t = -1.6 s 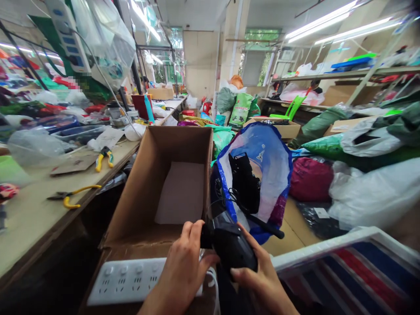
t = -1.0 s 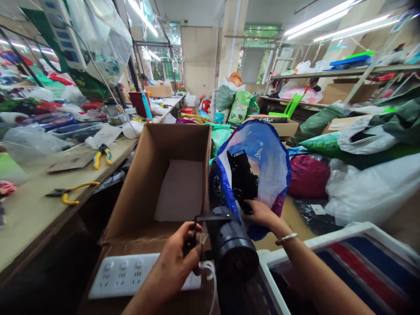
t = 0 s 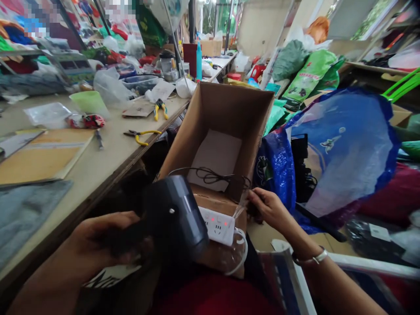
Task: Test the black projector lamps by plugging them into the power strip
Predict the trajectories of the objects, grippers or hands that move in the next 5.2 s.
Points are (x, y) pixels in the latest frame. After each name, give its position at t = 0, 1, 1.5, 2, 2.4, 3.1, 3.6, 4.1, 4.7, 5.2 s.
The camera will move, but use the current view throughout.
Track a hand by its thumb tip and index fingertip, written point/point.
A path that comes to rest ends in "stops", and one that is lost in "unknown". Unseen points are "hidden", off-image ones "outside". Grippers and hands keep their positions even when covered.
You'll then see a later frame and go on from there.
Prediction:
black projector lamp: (174, 220) (199, 184) (192, 185) (194, 183) (199, 182) (211, 188) (233, 208) (232, 217) (224, 221) (223, 232)
left hand: (138, 248)/(137, 238) (178, 210)/(181, 209) (179, 197)/(183, 197) (181, 195)/(185, 195) (186, 193)/(189, 195) (197, 205)/(203, 206) (228, 247)/(212, 199) (239, 253)/(213, 196) (207, 211)/(205, 196) (199, 239)/(211, 205)
right hand: (245, 196)/(250, 206) (220, 231)/(222, 233) (214, 232)/(216, 236) (212, 233)/(213, 236) (211, 231)/(212, 232) (239, 203)/(238, 196) (243, 220)/(237, 209) (250, 219)/(235, 214) (239, 223)/(223, 224) (239, 265)/(234, 214)

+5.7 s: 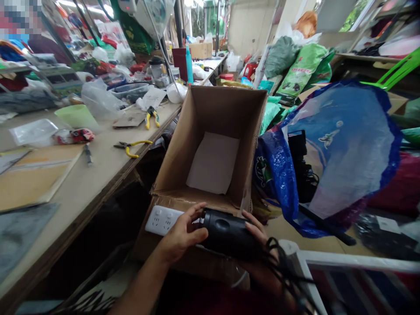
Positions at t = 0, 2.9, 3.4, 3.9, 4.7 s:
black projector lamp: (297, 151) (284, 152) (292, 158) (253, 195) (198, 248)
right hand: (237, 255)/(248, 223) (276, 147)/(278, 148) (353, 96)/(363, 84) (355, 95)/(355, 54) (249, 233)/(245, 208)

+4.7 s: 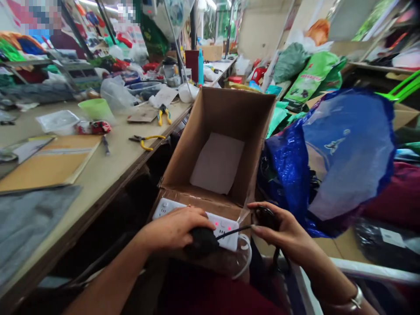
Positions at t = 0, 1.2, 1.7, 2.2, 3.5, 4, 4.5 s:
black projector lamp: (200, 242) (234, 220) (209, 209) (190, 195) (196, 186) (193, 190) (200, 191)
left hand: (190, 232)/(218, 230) (222, 233)/(212, 206) (207, 216)/(204, 209) (188, 208)/(184, 194) (191, 201)/(186, 184) (190, 200)/(186, 187) (196, 203)/(189, 186)
right hand: (251, 231)/(247, 208) (236, 239)/(252, 215) (246, 253)/(244, 219) (252, 230)/(253, 236) (225, 244)/(221, 246) (214, 239)/(213, 238) unknown

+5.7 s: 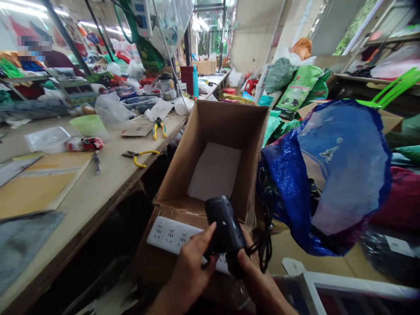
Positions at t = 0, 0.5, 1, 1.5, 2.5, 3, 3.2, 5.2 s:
black projector lamp: (225, 227) (235, 238) (245, 275) (232, 260) (225, 254) (225, 253) (230, 248) hidden
left hand: (212, 254)/(215, 225) (207, 269)/(220, 232) (213, 302)/(235, 232) (213, 291)/(215, 238) (209, 275)/(207, 218) (208, 274)/(208, 218) (206, 276)/(211, 218) unknown
right hand: (239, 249)/(232, 231) (252, 262)/(236, 255) (277, 310)/(243, 245) (283, 295)/(244, 230) (242, 281)/(246, 247) (243, 278)/(245, 254) (242, 272)/(245, 241) unknown

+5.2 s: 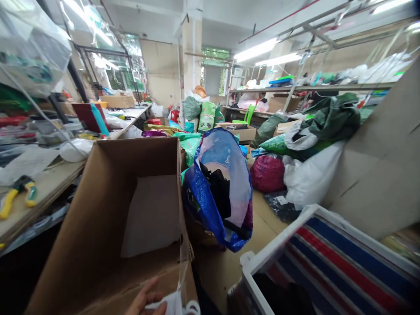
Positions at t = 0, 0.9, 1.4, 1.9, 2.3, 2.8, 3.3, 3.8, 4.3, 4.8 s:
black projector lamp: hidden hidden (215, 181) (186, 236) (185, 262) (198, 305) (159, 282) (125, 276) (123, 268) (128, 259)
large blue woven bag: (219, 188) (226, 191) (224, 197) (216, 187) stops

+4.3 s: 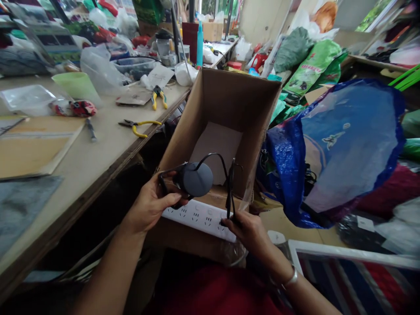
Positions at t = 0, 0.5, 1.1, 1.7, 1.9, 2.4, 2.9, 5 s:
black projector lamp: (196, 179) (198, 175) (198, 176) (203, 182) (208, 183) (222, 196) (223, 206) (228, 211)
left hand: (184, 195)/(177, 174) (189, 189)/(182, 167) (192, 186)/(187, 175) (197, 191)/(193, 177) (201, 194)/(200, 182) (206, 216)/(215, 202) (206, 213)/(203, 184) (233, 235)/(214, 185)
right hand: (225, 220)/(232, 228) (220, 227)/(223, 235) (213, 230)/(216, 229) (213, 228)/(215, 231) (217, 222)/(220, 228) (236, 217)/(236, 196) (224, 228)/(240, 199) (242, 213)/(229, 220)

